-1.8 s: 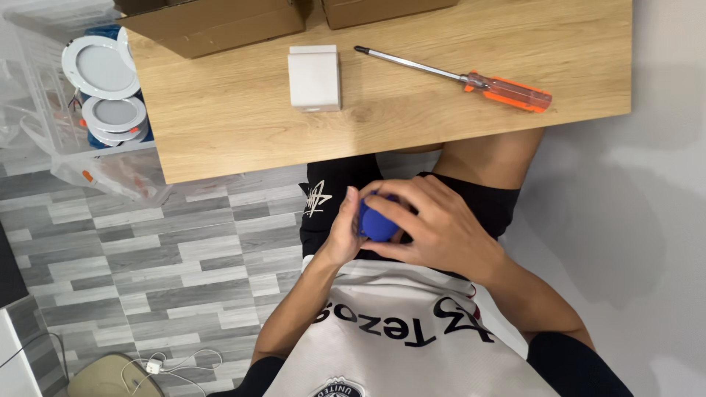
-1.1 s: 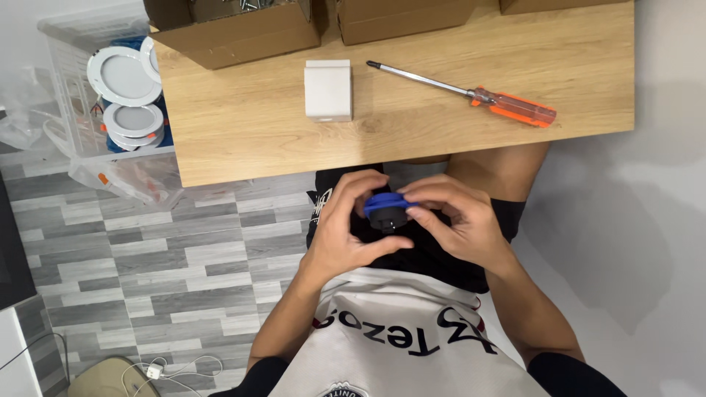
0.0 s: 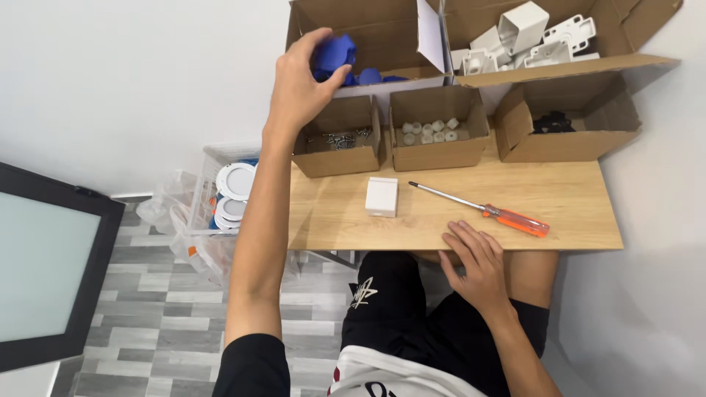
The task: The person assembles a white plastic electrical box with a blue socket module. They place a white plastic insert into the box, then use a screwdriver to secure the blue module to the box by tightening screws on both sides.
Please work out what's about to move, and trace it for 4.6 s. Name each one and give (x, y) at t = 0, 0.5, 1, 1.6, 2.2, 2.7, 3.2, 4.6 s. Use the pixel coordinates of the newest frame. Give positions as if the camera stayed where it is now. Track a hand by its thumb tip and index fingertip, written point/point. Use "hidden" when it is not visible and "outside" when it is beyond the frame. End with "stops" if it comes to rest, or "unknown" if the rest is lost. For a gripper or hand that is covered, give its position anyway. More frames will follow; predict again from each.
blue socket module: (333, 55) (325, 77) stops
white plastic box housing: (382, 196) (382, 196) (396, 221) (424, 280) (428, 286) stops
left hand: (345, 66)/(330, 31) (388, 206)/(379, 176) (407, 239)/(394, 212) (404, 291)/(409, 254) (421, 305)/(414, 268) (419, 304)/(414, 265) (415, 297)/(414, 265) (424, 311)/(414, 265)
right hand: (443, 247)/(443, 236) (438, 251)/(441, 237) (429, 264)/(437, 236) (434, 300)/(429, 270) (440, 303)/(444, 263) (436, 309)/(441, 263) (430, 314)/(435, 274) (438, 309)/(440, 269)

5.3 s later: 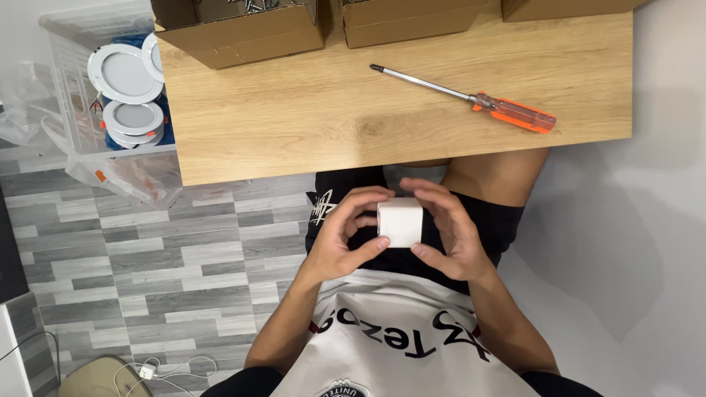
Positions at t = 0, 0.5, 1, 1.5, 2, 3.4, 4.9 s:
white plastic box housing: (399, 222) (391, 218) (389, 219) (425, 180) outside hidden outside
white box with blue socket: hidden hidden hidden hidden hidden (178, 108) (164, 89)
left hand: (389, 243)/(387, 197) (387, 242)/(385, 200) (387, 237)/(386, 187) (364, 206)/(374, 175) (390, 207)/(388, 191) (271, 199)/(272, 190) (160, 89)/(151, 93)
right hand: (411, 246)/(416, 192) (394, 245)/(402, 192) (385, 242)/(392, 198) (419, 211)/(434, 149) outside (342, 168)/(331, 136) (352, 145)/(352, 136)

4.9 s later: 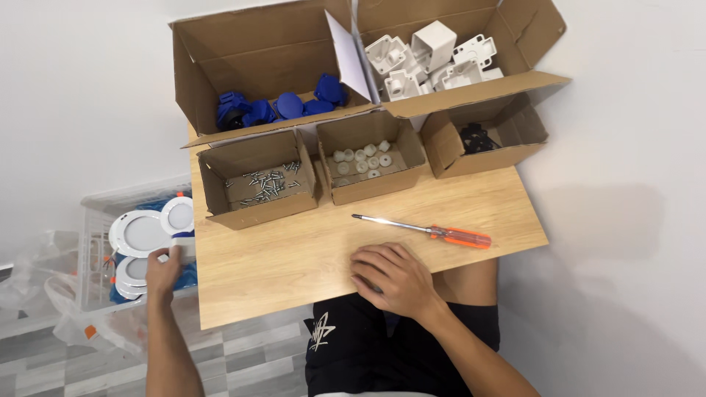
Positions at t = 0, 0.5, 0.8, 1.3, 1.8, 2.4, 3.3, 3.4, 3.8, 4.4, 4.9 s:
white box with blue socket: (183, 244) (202, 264) (332, 261) (377, 260) (375, 263) (374, 262) (374, 264) stops
small white plastic cap: hidden hidden hidden hidden (365, 260) (363, 259) (353, 247) (351, 243) (345, 222) hidden hidden
left hand: (180, 244)/(169, 248) (224, 289)/(176, 249) (333, 283)/(324, 245) (374, 284)/(375, 250) (372, 267)/(366, 255) (378, 277)/(360, 247) (362, 258)/(345, 236) (353, 254)/(338, 230) (344, 233)/(340, 208) (362, 177)/(359, 174) (400, 289)/(386, 248)
right hand: (352, 276)/(351, 269) (360, 280)/(357, 270) (370, 283)/(373, 247) (376, 279)/(377, 239) (375, 280)/(375, 242) (374, 279)/(376, 244) (375, 280)/(376, 244) (374, 280)/(377, 244) (375, 281)/(376, 245) (377, 281)/(377, 245) (449, 254)/(461, 222)

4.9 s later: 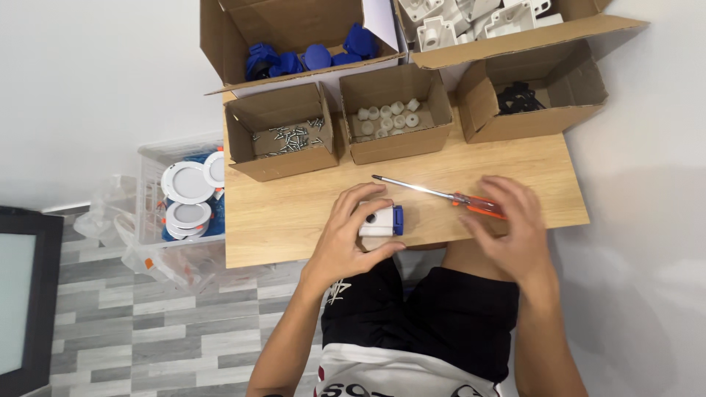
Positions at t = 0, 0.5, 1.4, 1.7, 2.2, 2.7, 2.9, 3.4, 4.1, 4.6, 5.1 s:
white box with blue socket: (381, 221) (369, 216) (364, 210) (364, 211) (365, 212) (366, 212) (365, 212) (363, 210) stops
orange-handled screwdriver: (455, 197) (464, 202) (482, 227) (481, 228) (482, 226) (480, 229) (481, 224) (481, 228) (484, 229) stops
left hand: (403, 245)/(393, 203) (392, 233)/(381, 201) (386, 224)/(374, 197) (389, 229)/(376, 198) (388, 228)/(377, 199) (388, 227)/(378, 199) (388, 228)/(379, 200) (387, 227)/(376, 198) stops
right hand: (462, 217)/(478, 184) (487, 216)/(498, 202) (523, 228)/(526, 222) (520, 221)/(513, 219) (514, 235)/(518, 220) (514, 222)/(509, 220) (513, 233)/(519, 223) (513, 225)/(510, 219) (516, 235)/(518, 220) (512, 226)/(509, 223) (519, 219)/(506, 234)

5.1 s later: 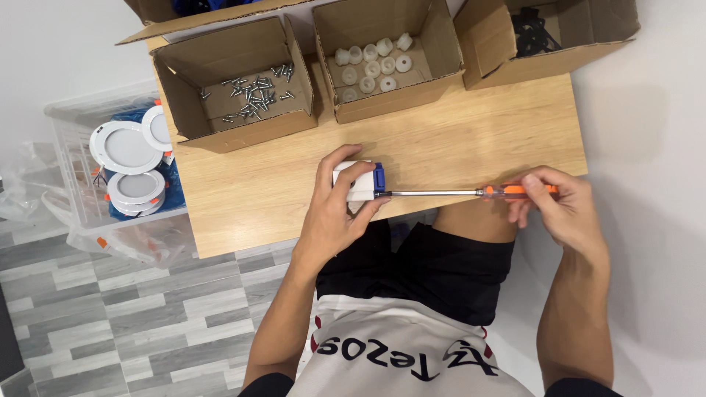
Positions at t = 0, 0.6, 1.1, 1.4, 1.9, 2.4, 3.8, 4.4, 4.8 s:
orange-handled screwdriver: (483, 192) (484, 192) (484, 190) (486, 193) (492, 196) (486, 184) (489, 177) (483, 180) (482, 189)
small metal screw: hidden (378, 193) (377, 193) (378, 193) (387, 204) hidden hidden hidden hidden
left hand: (387, 196)/(372, 164) (386, 197)/(371, 167) (387, 195)/(371, 165) (387, 197)/(371, 166) (390, 210)/(389, 200) (316, 163)/(339, 170) (384, 191)/(374, 158) (382, 197)/(379, 166) (384, 204)/(380, 175)
right hand: (525, 175)/(508, 191) (528, 185)/(510, 183) (531, 213)/(535, 167) (524, 206)/(529, 194) (524, 213)/(542, 210) (516, 202)/(533, 199) (541, 174)/(543, 168) (534, 177)/(537, 170) (536, 185)/(523, 182)

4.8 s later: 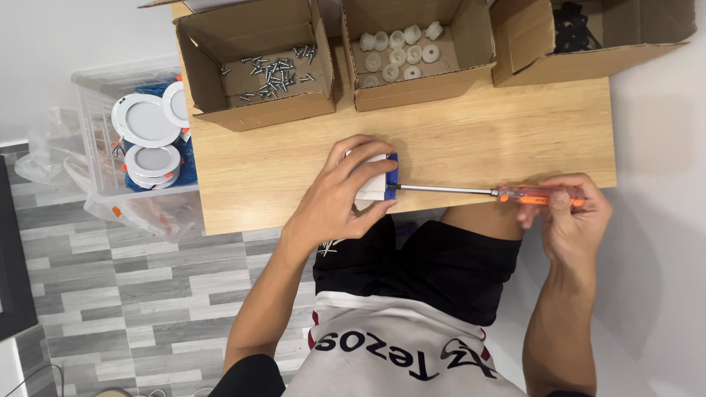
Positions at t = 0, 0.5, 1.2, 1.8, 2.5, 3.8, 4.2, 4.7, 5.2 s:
orange-handled screwdriver: (499, 193) (496, 199) (495, 198) (497, 203) (498, 199) (500, 201) (496, 201) (498, 201) (512, 202)
right hand: (557, 193)/(544, 189) (538, 203)/(543, 195) (535, 198)/(534, 191) (534, 205)/(532, 198) (542, 198)/(541, 185) (541, 201)/(540, 192) (550, 199)/(526, 188) (545, 225)/(539, 185) (554, 215)/(556, 204)

